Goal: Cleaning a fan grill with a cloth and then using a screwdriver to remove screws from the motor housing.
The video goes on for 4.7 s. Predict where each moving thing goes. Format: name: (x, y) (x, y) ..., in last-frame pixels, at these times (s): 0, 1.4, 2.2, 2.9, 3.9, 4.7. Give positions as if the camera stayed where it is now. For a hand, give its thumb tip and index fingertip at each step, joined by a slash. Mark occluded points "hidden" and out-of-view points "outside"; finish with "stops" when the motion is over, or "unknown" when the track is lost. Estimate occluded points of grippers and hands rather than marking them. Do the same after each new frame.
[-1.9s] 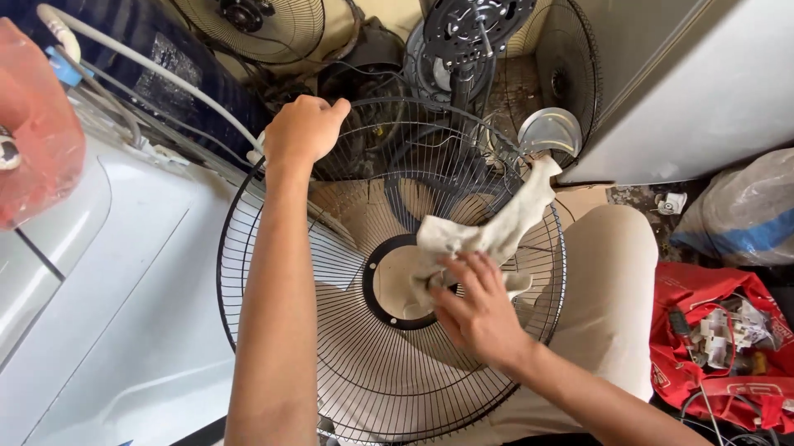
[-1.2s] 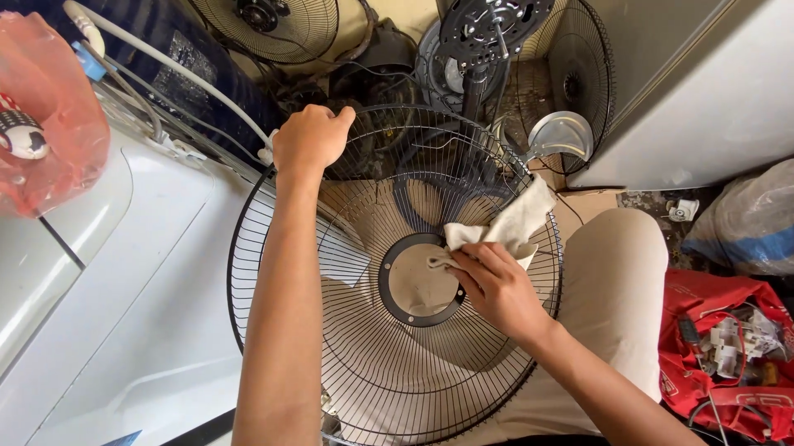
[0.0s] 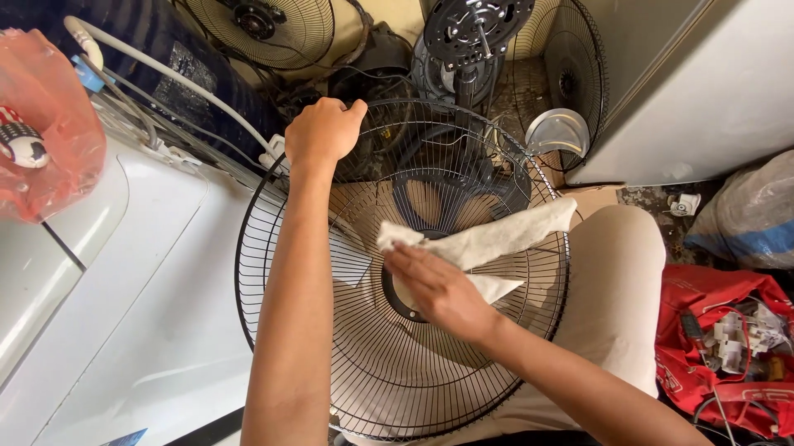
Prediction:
black wire fan grill: (407, 270) (392, 276) (474, 146) (601, 208) (586, 146) (562, 120)
off-white cloth: (478, 245) (540, 217) (692, 203) (734, 143) (599, 268) (647, 149)
left hand: (356, 108)/(347, 138) (303, 137)/(302, 161) (272, 13)/(277, 61) (492, 232)/(502, 208) (568, 214)/(573, 208) (536, 225)/(524, 202)
right hand: (406, 275)/(388, 255) (535, 193)/(522, 193) (686, 196)/(697, 157) (719, 127)/(742, 142) (574, 192)/(609, 205) (606, 114)/(625, 96)

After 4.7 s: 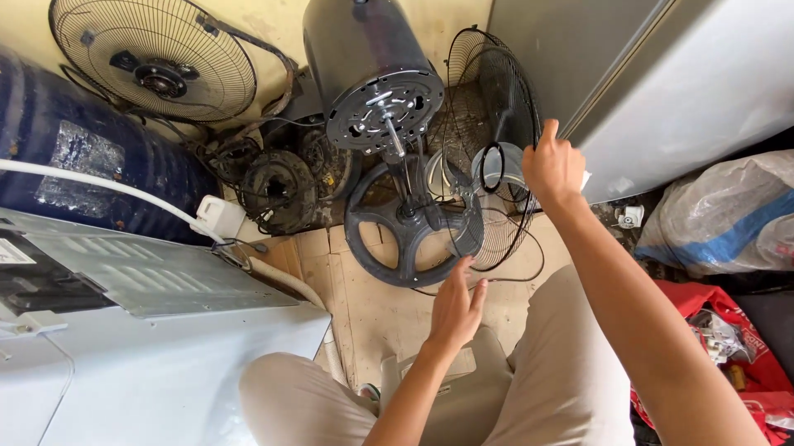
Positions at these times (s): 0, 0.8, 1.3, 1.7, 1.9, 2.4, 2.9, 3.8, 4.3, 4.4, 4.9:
black wire fan grill: (494, 161) (481, 129) (477, 122) stops
off-white cloth: (582, 181) (515, 165) (502, 183) (492, 190) (461, 178) (376, 244) (180, 278) (88, 272) (12, 320) (41, 305) (1, 346)
flag-pattern screwdriver: outside outside outside outside outside outside outside outside outside outside (129, 218)
left hand: (483, 284)/(468, 258) (454, 288)/(440, 272) (447, 281)/(434, 265) (420, 258)/(408, 244) (391, 225)/(375, 210) (365, 242)/(362, 232) (133, 292)/(146, 285) (18, 361)/(6, 339) outside outside outside
right hand: (536, 149)/(552, 128) (493, 139)/(513, 105) (502, 169)/(513, 153) (485, 169)/(494, 157) (468, 159)/(464, 151) (361, 232)/(348, 228) (124, 285)/(130, 264) outside outside outside (161, 211)/(161, 223)

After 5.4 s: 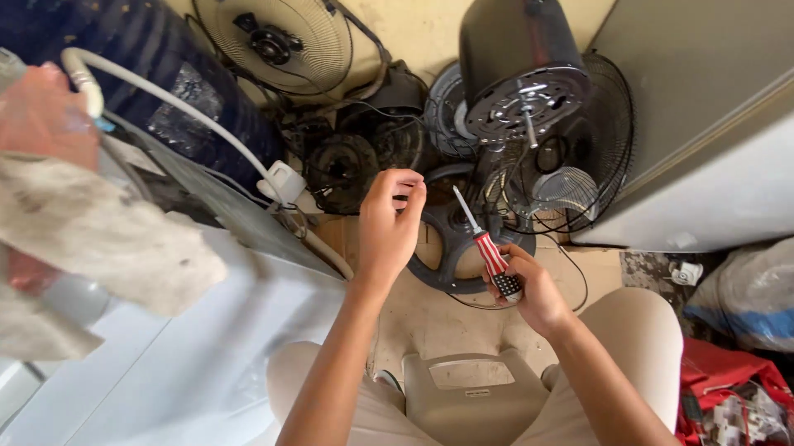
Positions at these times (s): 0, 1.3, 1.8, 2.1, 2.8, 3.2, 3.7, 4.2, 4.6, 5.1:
flag-pattern screwdriver: (489, 250) (544, 235) (540, 228) (534, 227) (580, 218) (580, 214) (565, 200) (519, 194) (522, 207) (517, 194)
left hand: (419, 187)/(421, 178) (459, 202)/(470, 207) (441, 183)/(456, 190) (444, 186)/(460, 191) (471, 155)/(477, 162) (448, 148)/(456, 151) (464, 149)/(475, 149) (467, 146)/(483, 146) (451, 153)/(465, 153) (458, 151)/(470, 142)
right hand: (509, 273)/(491, 253) (548, 247)/(540, 236) (542, 243)/(537, 231) (534, 244)/(529, 232) (579, 241)/(573, 224) (580, 234)/(574, 221) (565, 220)/(565, 209) (517, 218)/(515, 203) (527, 231)/(524, 214) (514, 214)/(518, 197)

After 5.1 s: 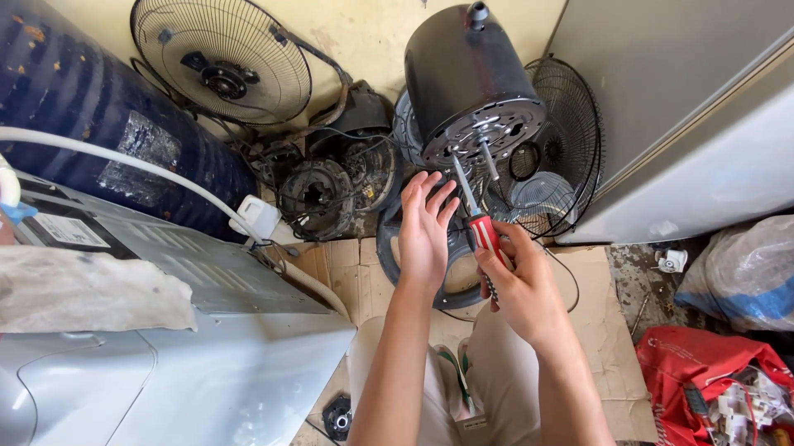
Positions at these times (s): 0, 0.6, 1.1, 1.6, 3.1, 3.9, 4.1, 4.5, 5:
flag-pattern screwdriver: (483, 232) (477, 225) (475, 225) (476, 225) (478, 213) (472, 218) (472, 217) (480, 219) (472, 216)
left hand: (414, 188)/(426, 173) (423, 187)/(418, 158) (426, 173)/(416, 156) (439, 159)/(413, 136) (407, 159)/(472, 150) (393, 106)/(479, 137) (400, 108)/(481, 133) (404, 113)/(480, 133) (405, 114)/(483, 134)
right hand: (483, 253)/(486, 229) (482, 244)/(479, 224) (481, 240)/(474, 222) (481, 243)/(474, 222) (478, 241)/(489, 206) (485, 233)/(472, 212) (475, 240)/(478, 212) (511, 234)/(481, 222) (469, 243)/(479, 214)

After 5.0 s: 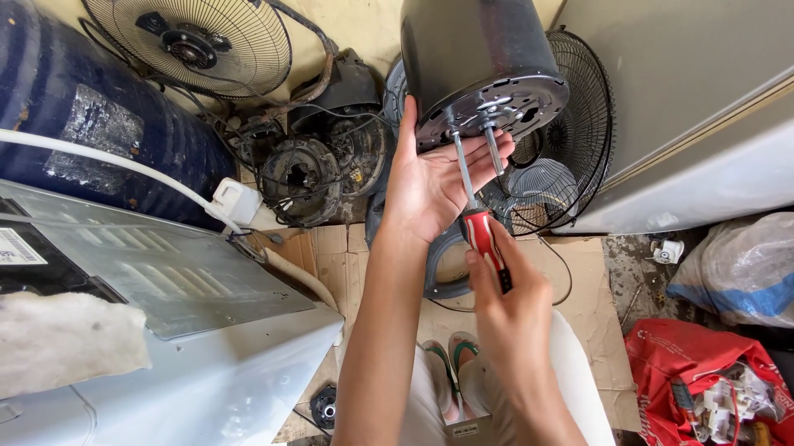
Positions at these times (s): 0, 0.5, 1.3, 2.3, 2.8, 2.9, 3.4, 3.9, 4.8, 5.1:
flag-pattern screwdriver: (479, 228) (478, 229) (487, 228) (485, 225) (485, 227) (480, 228) (493, 228) stops
right hand: (473, 261)/(486, 225) (504, 245)/(477, 238) (503, 251)/(479, 232) (479, 252)/(483, 222) (511, 267)/(481, 231) (497, 271)/(475, 238) (486, 272)/(492, 230) (494, 257)/(505, 224) (481, 253)/(493, 227) (522, 247)/(491, 236)

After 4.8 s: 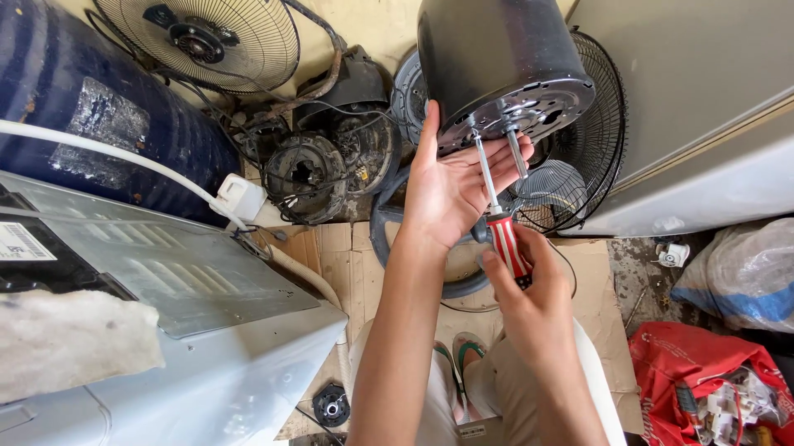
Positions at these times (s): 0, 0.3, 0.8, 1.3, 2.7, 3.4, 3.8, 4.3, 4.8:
right hand: (488, 257)/(500, 231) (531, 251)/(499, 240) (531, 276)/(494, 241) (496, 269)/(518, 215) (507, 267)/(523, 224) (489, 272)/(491, 235) (503, 261)/(519, 224) (510, 263)/(486, 238) (542, 271)/(507, 231)

